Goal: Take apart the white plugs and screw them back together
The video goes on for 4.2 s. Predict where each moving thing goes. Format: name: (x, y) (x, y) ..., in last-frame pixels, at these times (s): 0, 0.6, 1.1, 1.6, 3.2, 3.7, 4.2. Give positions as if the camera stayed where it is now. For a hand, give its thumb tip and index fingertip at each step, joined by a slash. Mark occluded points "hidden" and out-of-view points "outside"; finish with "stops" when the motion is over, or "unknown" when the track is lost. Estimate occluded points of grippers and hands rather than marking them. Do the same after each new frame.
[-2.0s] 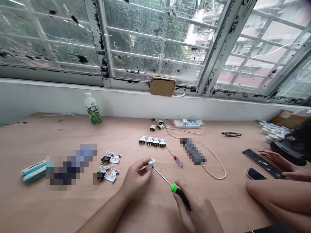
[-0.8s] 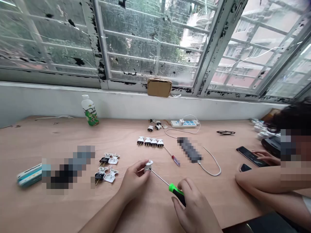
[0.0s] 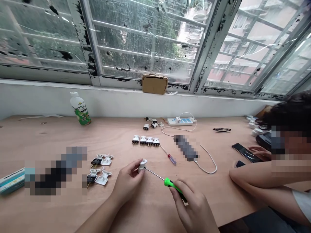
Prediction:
green and black screwdriver: (168, 183) (165, 181) (167, 182) (167, 178) hidden hidden (185, 164)
left hand: (144, 169)/(145, 159) (145, 170)/(144, 159) (146, 171)/(145, 159) (145, 171)/(144, 160) (143, 170)/(142, 161) (143, 170)/(142, 162) (141, 164)/(140, 157)
right hand: (175, 191)/(171, 186) (180, 194)/(175, 182) (180, 193)/(178, 181) (180, 187)/(178, 180) unknown

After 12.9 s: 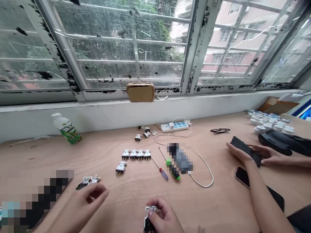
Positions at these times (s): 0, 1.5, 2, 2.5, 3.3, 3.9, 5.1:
white plug body with black base: (150, 219) (129, 212) (137, 215) (135, 216) (138, 210) (140, 204) (133, 212)
white plug cover: hidden (89, 209) (89, 209) (89, 209) (88, 207) (88, 206) (133, 208)
right hand: (147, 209)/(147, 207) (123, 227)/(130, 198) (131, 225)/(136, 201) (132, 230)/(133, 203) (133, 222)/(136, 197) (136, 214)/(142, 193) (132, 217)/(137, 197)

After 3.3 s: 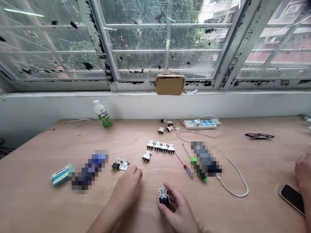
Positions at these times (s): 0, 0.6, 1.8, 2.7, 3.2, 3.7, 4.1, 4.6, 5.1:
white plug body with black base: (164, 197) (166, 193) (162, 198) (135, 203) (150, 200) (157, 201) (157, 201) (155, 202) (146, 192)
white plug cover: (122, 183) (122, 182) (161, 194) (134, 199) (149, 196) (157, 196) (157, 196) (155, 198) (146, 188)
small metal screw: hidden (144, 174) (144, 174) (143, 175) (159, 196) (158, 199) hidden hidden hidden
left hand: (136, 175)/(139, 180) (125, 183)/(126, 182) (161, 196)/(162, 191) (134, 198)/(135, 200) (151, 193)/(154, 194) (160, 197)/(163, 196) (159, 197)/(161, 197) (155, 195)/(156, 195) (146, 186)/(147, 186)
right hand: (160, 206)/(162, 185) (164, 200)/(166, 183) (163, 203)/(163, 185) (145, 176)/(144, 180) (161, 193)/(162, 199) (161, 200)/(159, 205) (160, 199)/(165, 195) (194, 170)/(195, 166) (193, 169)/(193, 165)

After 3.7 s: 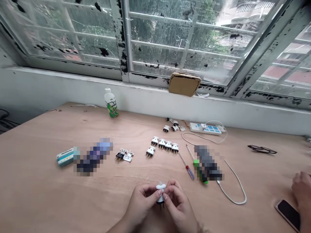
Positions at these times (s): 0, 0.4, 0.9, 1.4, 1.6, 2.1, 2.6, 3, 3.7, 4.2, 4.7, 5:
green and black screwdriver: (197, 162) (197, 162) (196, 164) (196, 165) (190, 195) (181, 201) (183, 201) (185, 202) (182, 196) (183, 195) (177, 197) (176, 195)
white plug body with black base: (160, 195) (161, 195) (159, 195) (151, 185) (150, 181) (151, 182) (153, 180) (154, 181) (151, 178) stops
white plug cover: (161, 190) (161, 191) (159, 191) (151, 181) (150, 177) (151, 179) (154, 178) (154, 179) (152, 176) stops
left hand: (165, 191)/(166, 191) (163, 192)/(163, 192) (161, 189)/(159, 189) (151, 180)/(151, 180) (151, 177)/(152, 176) (153, 179)/(153, 180) (155, 182)/(155, 180) (156, 183)/(154, 181) (153, 180)/(152, 179) (153, 181)/(151, 178) stops
right hand: (165, 194)/(162, 199) (164, 193)/(168, 191) (198, 171)/(198, 168) (198, 170)/(197, 166) (193, 204)/(194, 200) (183, 206)/(185, 209) (188, 204)/(189, 208) (196, 210)/(194, 204) (200, 214)/(197, 200) (199, 212)/(197, 197) (192, 212)/(184, 200) (192, 211)/(182, 201)

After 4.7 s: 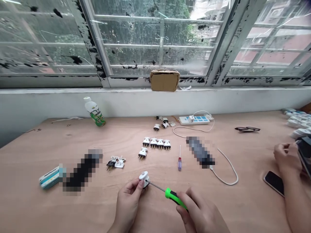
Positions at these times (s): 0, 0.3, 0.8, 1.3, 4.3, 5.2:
green and black screwdriver: (169, 193) (167, 192) (183, 187) (197, 182) (189, 159) (189, 159)
white plug body with black base: (144, 181) (144, 179) (144, 180) (152, 176) (152, 156) (152, 156)
white plug cover: (145, 178) (145, 177) (145, 178) (153, 174) (151, 154) (151, 154)
white plug body with black base: (112, 162) (112, 162) (112, 162) (112, 162) (150, 200) (149, 194)
left hand: (145, 182)/(145, 180) (147, 183)/(145, 178) (146, 185)/(144, 180) (155, 177)/(155, 172) (153, 207)/(159, 187) (143, 165)/(143, 163)

